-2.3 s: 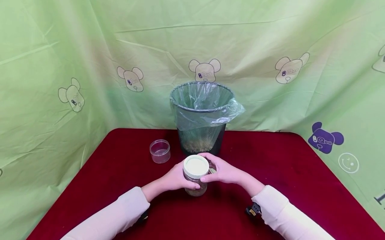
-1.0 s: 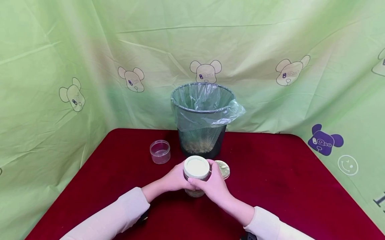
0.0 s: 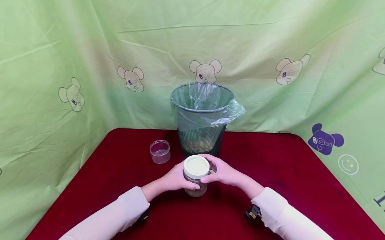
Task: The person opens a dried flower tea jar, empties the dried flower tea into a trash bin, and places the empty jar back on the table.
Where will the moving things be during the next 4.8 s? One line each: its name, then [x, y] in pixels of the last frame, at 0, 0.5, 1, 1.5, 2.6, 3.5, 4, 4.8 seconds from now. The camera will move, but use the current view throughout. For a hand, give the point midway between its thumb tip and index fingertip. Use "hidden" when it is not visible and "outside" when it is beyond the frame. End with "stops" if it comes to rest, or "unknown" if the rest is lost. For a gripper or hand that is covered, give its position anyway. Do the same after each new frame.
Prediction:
clear jar for dried flower tea: [195, 187] [195, 187] [195, 189] [195, 188] [196, 186] [195, 188] [195, 182] [195, 178]
pale green jar lid: [197, 166] [196, 166] [197, 166] [196, 166] [196, 166] [196, 166] [197, 162] [210, 153]
right hand: [202, 169] [204, 171] [203, 172] [203, 171] [204, 168] [202, 171] [204, 166] [216, 158]

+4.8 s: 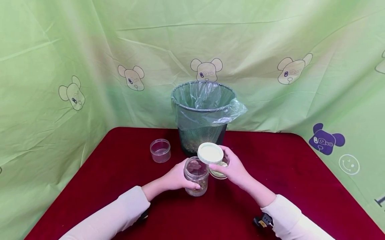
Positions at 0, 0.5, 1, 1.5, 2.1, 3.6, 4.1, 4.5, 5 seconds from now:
pale green jar lid: [211, 153] [221, 149] [230, 148] [234, 149] [235, 150] [234, 156] stops
right hand: [217, 157] [227, 154] [236, 152] [241, 152] [241, 154] [242, 163] [242, 163] [242, 163] [249, 140]

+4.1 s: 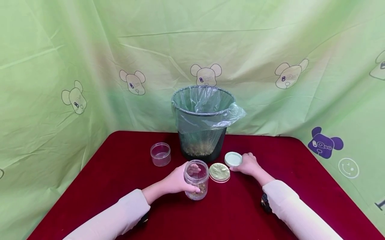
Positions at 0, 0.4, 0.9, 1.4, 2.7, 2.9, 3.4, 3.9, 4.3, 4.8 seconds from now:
clear jar for dried flower tea: [196, 181] [196, 181] [196, 181] [196, 181] [197, 181] [197, 181] [196, 181] [193, 179] [184, 168] [167, 147]
left hand: [203, 180] [203, 180] [203, 180] [203, 180] [203, 181] [203, 181] [203, 180] [200, 178] [192, 165] [174, 141]
right hand: [241, 166] [242, 166] [248, 143] [254, 111] [235, 97] stops

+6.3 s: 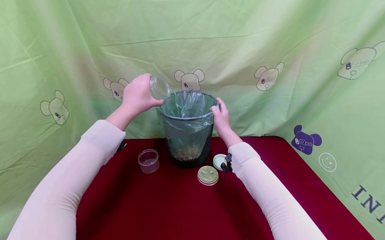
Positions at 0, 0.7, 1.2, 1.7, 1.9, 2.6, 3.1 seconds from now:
clear jar for dried flower tea: [155, 89] [165, 93] [162, 91] [164, 90] stops
left hand: [160, 89] [170, 94] [171, 93] [172, 90] [172, 89] [175, 88] [178, 86]

